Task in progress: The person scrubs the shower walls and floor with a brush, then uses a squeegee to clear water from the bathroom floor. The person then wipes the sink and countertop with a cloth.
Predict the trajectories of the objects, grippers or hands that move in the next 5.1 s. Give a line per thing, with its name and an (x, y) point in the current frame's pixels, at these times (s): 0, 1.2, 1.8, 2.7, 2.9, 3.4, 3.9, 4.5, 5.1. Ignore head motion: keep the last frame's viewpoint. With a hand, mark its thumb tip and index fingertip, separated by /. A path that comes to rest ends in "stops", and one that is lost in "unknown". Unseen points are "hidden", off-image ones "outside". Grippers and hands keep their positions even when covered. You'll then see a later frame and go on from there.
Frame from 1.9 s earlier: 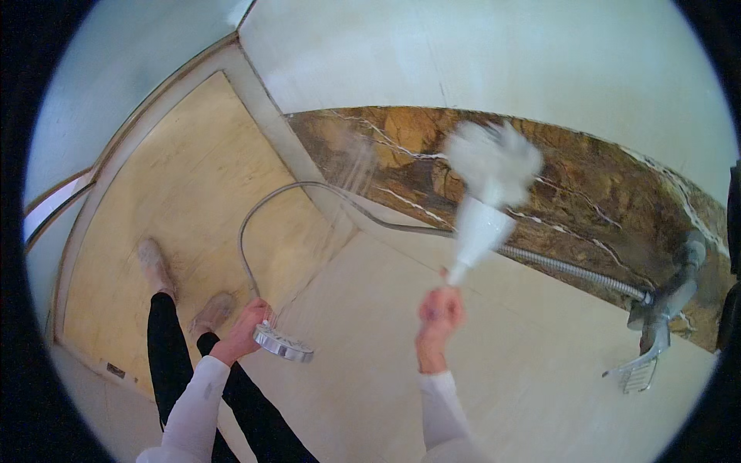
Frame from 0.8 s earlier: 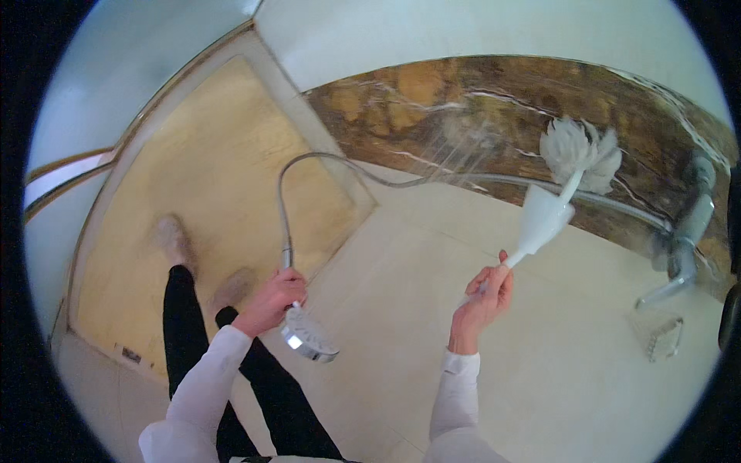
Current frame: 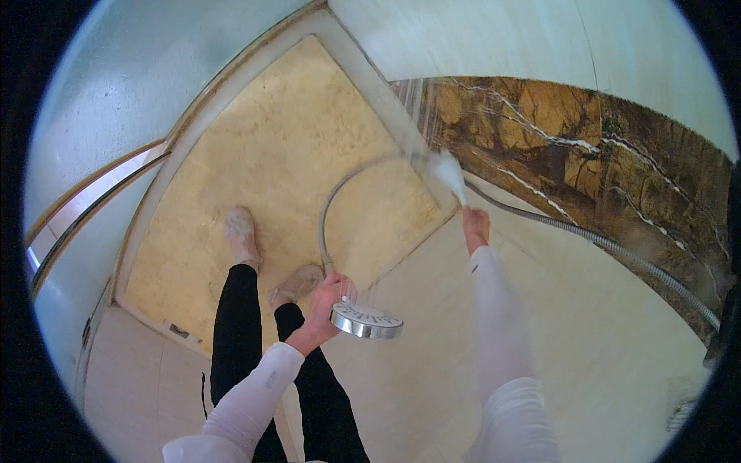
white toilet brush: (449, 174) (627, 274) (639, 338) (533, 303) (567, 325) (493, 309) (493, 351) (532, 322) (394, 382)
chrome handheld shower head: (364, 319) (372, 390) (410, 422) (407, 421) (401, 422) (401, 449) (372, 462) (321, 438) (321, 455)
left hand: (355, 305)/(346, 302) (371, 372)/(368, 368) (415, 409)/(410, 415) (420, 405)/(418, 399) (409, 409)/(411, 404) (406, 435)/(414, 430) (369, 444)/(379, 446) (301, 432)/(312, 435) outside/(293, 461)
right hand: (462, 207)/(464, 214) (578, 364)/(559, 357) (625, 344)/(622, 356) (521, 318)/(511, 319) (540, 352)/(529, 350) (481, 325)/(475, 329) (467, 382)/(475, 372) (511, 347)/(506, 342) (372, 402)/(363, 398)

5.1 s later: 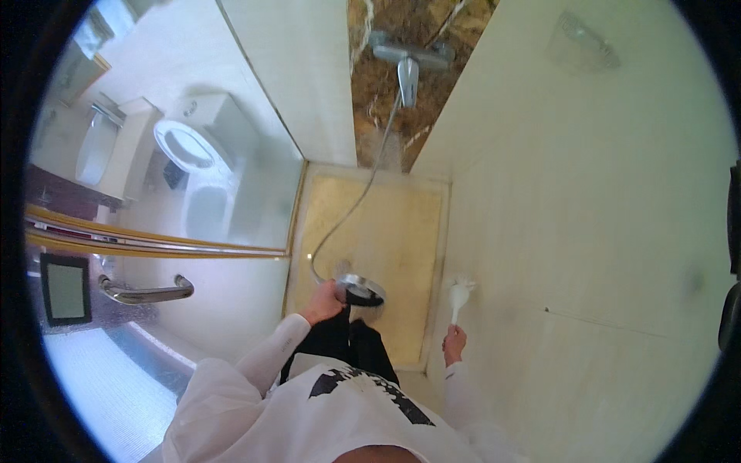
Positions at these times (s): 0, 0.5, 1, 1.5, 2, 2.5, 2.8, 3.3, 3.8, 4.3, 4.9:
white toilet brush: (459, 300) (461, 211) (481, 118) (424, 53) (433, 38) (506, 90) (459, 90) (444, 64) (390, 91) (465, 165) (505, 156)
chrome handheld shower head: (358, 291) (371, 251) (318, 180) (301, 173) (323, 176) (335, 190) (347, 188) (343, 189) (315, 196) (328, 181) (400, 119)
left hand: (343, 301)/(342, 296) (363, 265)/(363, 261) (329, 207)/(333, 202) (313, 194)/(315, 182) (322, 204)/(331, 205) (335, 211)/(339, 205) (342, 209)/(345, 197) (330, 213)/(334, 211) (320, 219)/(321, 218) (317, 204)/(321, 205) (383, 168)/(373, 147)
right hand: (452, 325)/(448, 328) (446, 268)/(444, 269) (459, 157)/(457, 170) (471, 99)/(461, 81) (481, 92)/(476, 67) (536, 145)/(532, 124) (495, 139)/(488, 119) (484, 128)/(483, 99) (416, 156)/(419, 127) (472, 212)/(476, 193) (499, 201)/(506, 186)

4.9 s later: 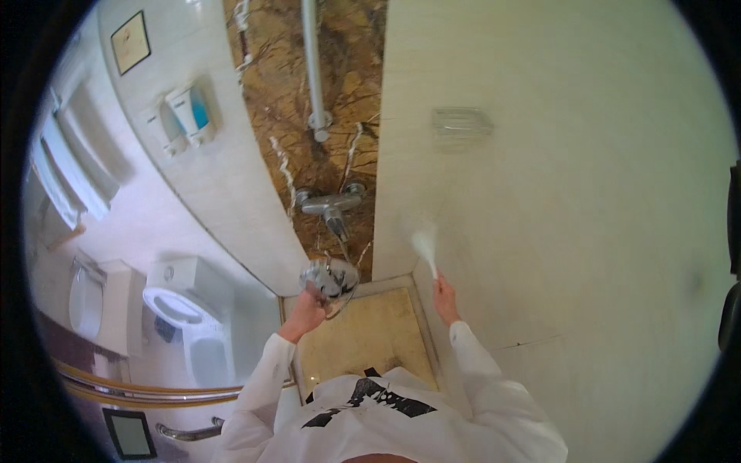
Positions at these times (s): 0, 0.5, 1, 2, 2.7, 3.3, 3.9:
white toilet brush: (426, 247) (440, 260) (458, 272) (384, 309) (283, 304) (277, 355) (224, 426)
chrome handheld shower head: (328, 279) (486, 130) (487, 118) (472, 142) (472, 142) hidden hidden
glass shower door with handle: (174, 438) (174, 438) (174, 438) (174, 438) (198, 458) outside outside
left hand: (334, 306)/(321, 292) (452, 174)/(446, 170) (469, 143)/(465, 153) (226, 395)/(221, 395) (181, 416)/(182, 418) outside outside
right hand: (437, 283)/(437, 269) (445, 299)/(450, 285) (460, 311)/(466, 297) (409, 332)/(405, 321) (323, 312)/(314, 302) (311, 341)/(301, 338) (244, 413)/(233, 410)

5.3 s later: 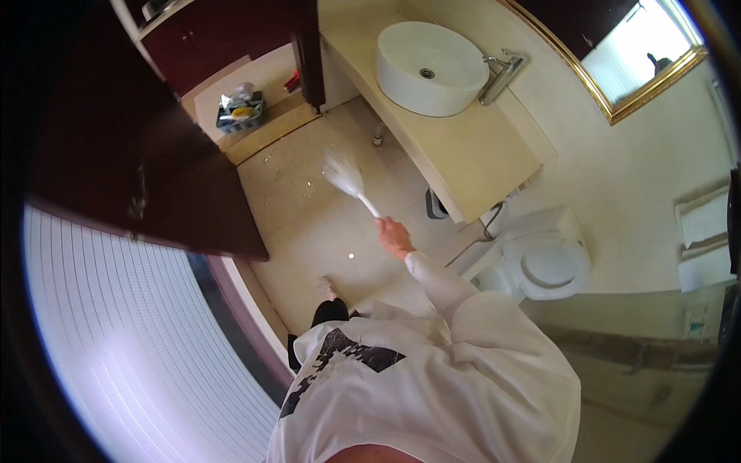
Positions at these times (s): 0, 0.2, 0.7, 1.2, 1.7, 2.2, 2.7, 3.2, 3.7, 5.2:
white toilet brush: (351, 183) (391, 189) (422, 143) (419, 151) (439, 159) (402, 129) (413, 128) (430, 130) (452, 184) (465, 125)
left hand: (293, 364)/(296, 365) (251, 302)/(255, 304) (263, 192)/(264, 193) (260, 195)/(261, 199) (267, 165)/(267, 169) (254, 159)/(255, 162) (255, 154)/(257, 157) (360, 59)/(364, 58) (394, 66)/(392, 65) (395, 66)/(394, 66)
right hand: (379, 220)/(385, 224) (409, 232)/(412, 233) (431, 177)/(436, 158) (422, 185)/(431, 170) (428, 184)/(440, 177) (378, 132)/(392, 138) (398, 128)/(385, 131) (417, 134)/(404, 138) (448, 198)/(437, 210) (452, 141)/(443, 150)

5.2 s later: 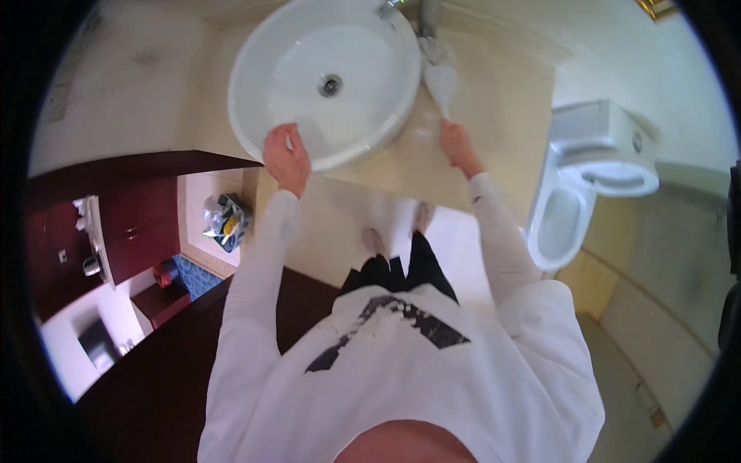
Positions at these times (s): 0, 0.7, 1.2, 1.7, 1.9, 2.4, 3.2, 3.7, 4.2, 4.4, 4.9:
white toilet brush: (441, 86) (412, 194) (408, 179) (326, 187) (272, 177) (353, 184) (295, 161) (268, 55) (249, 47) (226, 97) (262, 99)
left hand: (295, 129)/(294, 126) (279, 199)/(279, 188) (274, 294)/(274, 292) (283, 299)/(283, 296) (278, 290)/(278, 287) (278, 292)/(279, 290) (252, 268)/(254, 268) (215, 263)/(217, 261) (211, 265)/(213, 264) (213, 262)/(215, 261) (224, 262)/(225, 261)
right hand: (442, 124)/(441, 141) (410, 239)/(411, 240) (398, 213)/(401, 228) (343, 213)/(358, 212) (303, 197)/(315, 195) (368, 208)/(381, 207) (302, 184)/(314, 198) (267, 89)/(270, 93) (245, 65)/(243, 77) (231, 122)/(233, 138) (249, 133)/(255, 142)

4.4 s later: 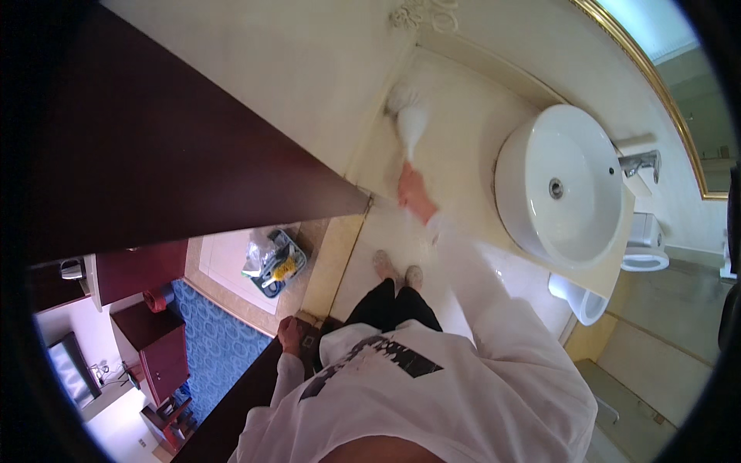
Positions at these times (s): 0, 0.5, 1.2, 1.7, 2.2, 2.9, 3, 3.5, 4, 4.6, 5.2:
white toilet brush: (410, 126) (451, 151) (562, 298) (512, 277) (407, 229) (267, 276) (260, 290) (252, 304) (262, 305) (265, 284) (264, 285)
red long-handled squeegee: (301, 189) (301, 189) (301, 189) (301, 189) (301, 189) (301, 189) (301, 189) (301, 189) (301, 189) (301, 189) (310, 109)
left hand: (293, 317)/(293, 314) (312, 319)/(312, 317) (321, 301)/(322, 298) (320, 319)/(319, 316) (322, 338)/(322, 336) (295, 302)/(299, 299) (289, 307)/(292, 304) (282, 308)/(282, 309) (294, 311)/(293, 311) (284, 293)/(287, 293) (284, 306)/(281, 308)
right hand: (408, 161)/(402, 181) (420, 182)/(418, 192) (555, 317)/(548, 324) (484, 267)/(466, 269) (397, 251)/(391, 270) (291, 287)/(299, 296) (280, 295)/(291, 299) (276, 277)/(272, 275) (271, 278)/(266, 279) (270, 275)/(262, 274) (278, 109)/(291, 107)

